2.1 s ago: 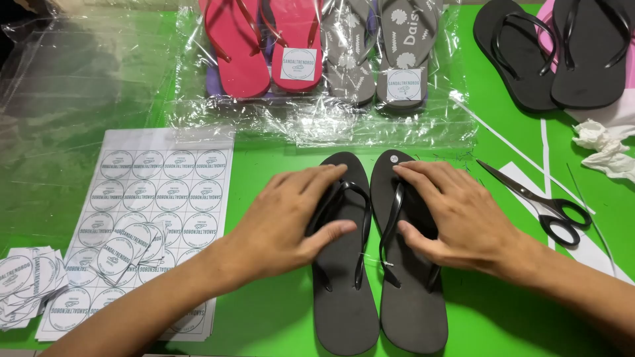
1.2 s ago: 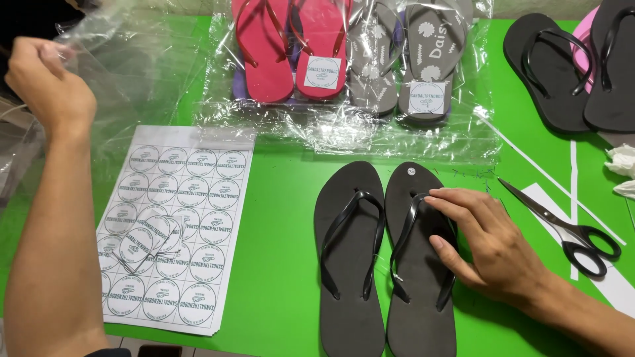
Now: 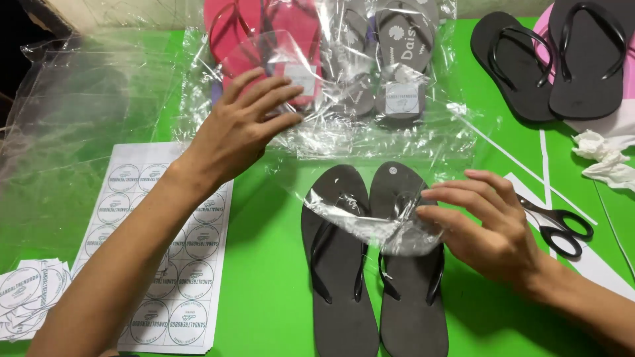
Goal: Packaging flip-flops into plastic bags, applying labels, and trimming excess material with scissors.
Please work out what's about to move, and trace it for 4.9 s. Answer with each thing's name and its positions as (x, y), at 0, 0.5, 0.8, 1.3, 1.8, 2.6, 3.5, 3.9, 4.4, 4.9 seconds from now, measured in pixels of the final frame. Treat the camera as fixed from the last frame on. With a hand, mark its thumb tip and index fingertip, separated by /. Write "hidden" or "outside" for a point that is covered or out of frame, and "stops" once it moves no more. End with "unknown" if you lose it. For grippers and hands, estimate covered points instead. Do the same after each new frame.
pair of black flip-flops: (375, 260) (375, 260) (375, 260) (375, 260) (375, 260) (375, 260) (437, 351) (451, 316) (402, 218) (390, 196)
clear plastic bag: (357, 154) (370, 174) (368, 181) (365, 172) (370, 192) (334, 198) (340, 211) (374, 185) (352, 174) (360, 136)
left hand: (278, 125)/(305, 116) (331, 235)/(343, 214) (351, 270)/(347, 234) (339, 235)/(340, 224) (301, 216)/(307, 203) (270, 225)/(280, 212) (253, 247)/(316, 186) (295, 259)/(374, 210) (298, 235)/(378, 196) (302, 206)/(392, 196)
right hand: (446, 208)/(425, 212) (380, 257)/(373, 250) (373, 264)/(371, 258) (393, 265)/(385, 258) (399, 294)/(400, 283) (392, 304)/(376, 275) outside (460, 305)/(434, 288) (416, 202)/(397, 170) (391, 177)/(372, 144)

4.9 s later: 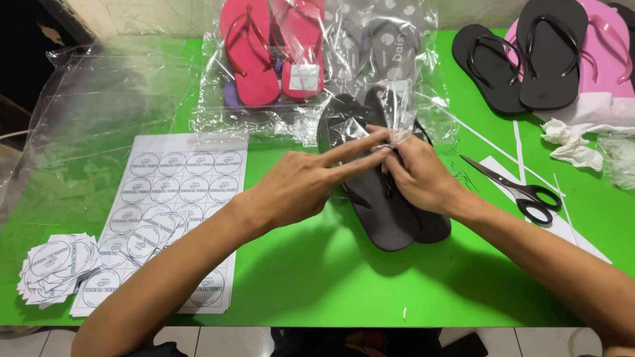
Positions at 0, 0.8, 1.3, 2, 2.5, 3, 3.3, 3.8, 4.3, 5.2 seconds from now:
pair of black flip-flops: (385, 169) (377, 139) (388, 117) (390, 125) (370, 140) (381, 81) (392, 79) (388, 69) (374, 87) (362, 108)
clear plastic bag: (362, 89) (359, 58) (357, 58) (371, 55) (367, 41) (388, 41) (396, 47) (394, 63) (383, 100) (372, 124)
left hand: (310, 174)/(387, 156) (332, 190)/(379, 153) (299, 135)/(342, 119) (352, 162)/(353, 140) (381, 102)/(406, 85) (379, 166)/(363, 172) (361, 155)/(344, 169) (365, 196)/(374, 184) (316, 168)/(300, 187) (341, 148)/(305, 98)
right hand: (385, 151)/(368, 124) (383, 127)/(374, 103) (398, 96)/(384, 70) (399, 103)/(388, 72) (365, 119)/(364, 119) (391, 63)/(388, 29) (410, 53)/(401, 24) (403, 47)/(406, 82) (378, 67)/(373, 41) (393, 176)/(383, 110)

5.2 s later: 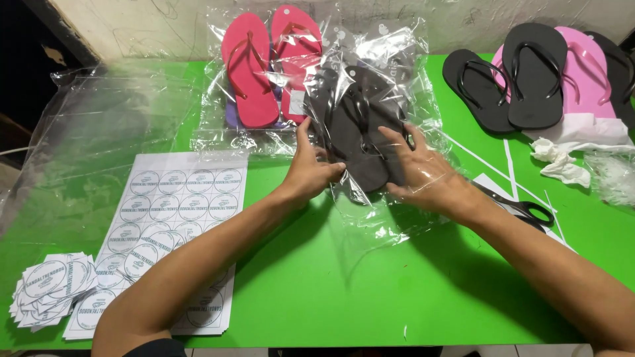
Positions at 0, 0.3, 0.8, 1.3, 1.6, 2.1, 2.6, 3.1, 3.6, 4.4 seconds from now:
pair of black flip-flops: (361, 129) (365, 125) (361, 124) (357, 122) (356, 119) (359, 128) (355, 155) (355, 155) (355, 155) (361, 161)
clear plastic bag: (372, 144) (374, 149) (366, 150) (367, 154) (367, 155) (365, 164) (358, 192) (360, 193) (363, 200) (370, 204)
left hand: (342, 167)/(307, 119) (336, 169)/(305, 119) (328, 174)/(304, 126) (331, 175)/(310, 129) (327, 178)/(306, 131) (310, 173)/(309, 137) (304, 188)/(284, 145) (298, 116)/(277, 102) (288, 117)/(268, 98) (418, 177)/(430, 127)
right hand: (393, 193)/(382, 130) (387, 168)/(394, 129) (371, 200)/(366, 151) (365, 190)/(362, 144) (402, 186)/(385, 142) (411, 215)/(397, 183) (438, 206)/(442, 188) (443, 279)/(442, 193) (469, 266)/(459, 210) (473, 274)/(486, 235)

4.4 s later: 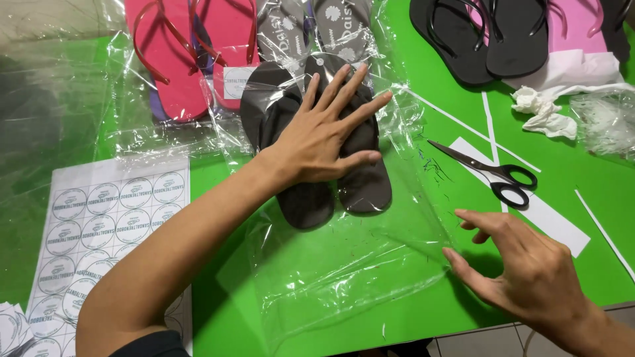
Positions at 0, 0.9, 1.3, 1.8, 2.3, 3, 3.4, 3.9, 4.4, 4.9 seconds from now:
clear plastic bag: (332, 193) (335, 193) (326, 189) (322, 183) stops
square white logo label: hidden hidden hidden hidden (81, 296) (81, 296) (81, 296) (81, 296) (76, 297) (324, 269)
left hand: (381, 158)/(391, 93) (299, 120)/(282, 79) (215, 85)/(189, 57) (225, 142)/(198, 100) (260, 311)/(276, 251) (110, 285)/(95, 270) (115, 309)/(90, 284) (89, 303)/(88, 300) (110, 346)/(95, 310) (320, 303)/(316, 302)
right hand: (450, 258)/(462, 216) (370, 55)/(385, 32) (362, 41)/(371, 22) (398, 58)/(406, 30) (461, 274)/(454, 267) (422, 185)/(415, 167) (416, 194)/(415, 187) (411, 199)/(408, 192) (416, 202)/(414, 197) (349, 266)/(343, 255)

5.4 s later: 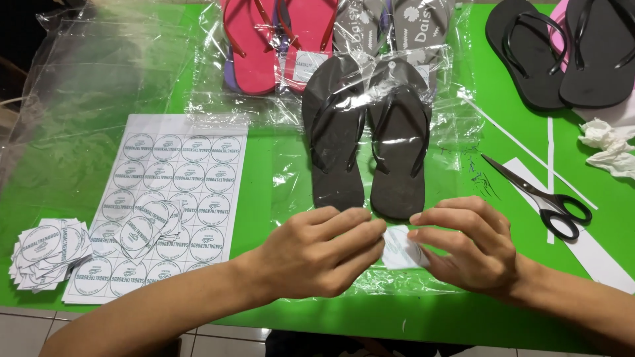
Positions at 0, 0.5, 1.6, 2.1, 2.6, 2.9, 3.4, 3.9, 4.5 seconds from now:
square white logo label: (402, 248) (413, 242) (394, 193) (400, 188) stops
left hand: (380, 243)/(375, 243) (344, 273)/(338, 240) (375, 217)/(367, 223) (375, 225)/(367, 232) (317, 346)/(336, 260) (287, 306)/(302, 269) (279, 265)/(281, 239) (285, 275)/(293, 242) (283, 274)/(293, 248)
right hand: (406, 245)/(416, 233) (420, 251)/(424, 248) (406, 240)/(388, 218) (384, 237)/(390, 200) (446, 312)/(443, 254) (486, 277)/(463, 259) (466, 269)/(469, 265) (464, 271)/(464, 254) (466, 276)/(465, 275)

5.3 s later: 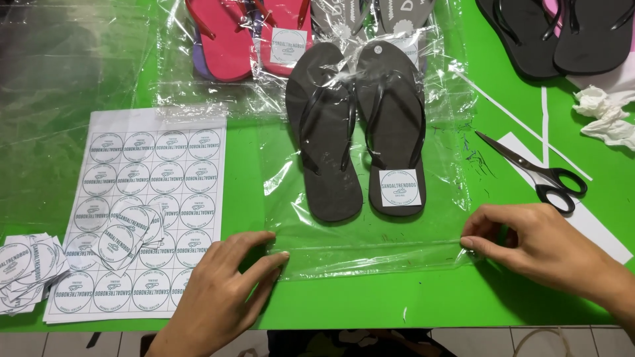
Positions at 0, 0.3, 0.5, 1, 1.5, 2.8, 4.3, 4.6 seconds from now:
pair of black flip-flops: (357, 130) (357, 130) (357, 130) (357, 130) (357, 130) (400, 0) outside outside
clear plastic bag: (362, 162) (364, 162) (364, 162) (364, 159) (366, 159) (393, 37) (390, 16) (390, 16)
square white logo label: (400, 187) (400, 187) (400, 187) (400, 187) (400, 187) (432, 78) (412, 38) (412, 38)
left hand: (279, 279)/(284, 253) (278, 282)/(280, 255) (279, 284)/(284, 252) (284, 293)/(309, 263) (304, 298)/(336, 253) (282, 2)/outside (369, 108)/(376, 88) (308, 182)/(317, 184)
right hand: (467, 248)/(466, 244) (485, 231)/(479, 210) (483, 267)/(466, 224) (472, 259)/(450, 232) (448, 274)/(427, 245) outside (502, 43)/outside (445, 329)/(394, 289)

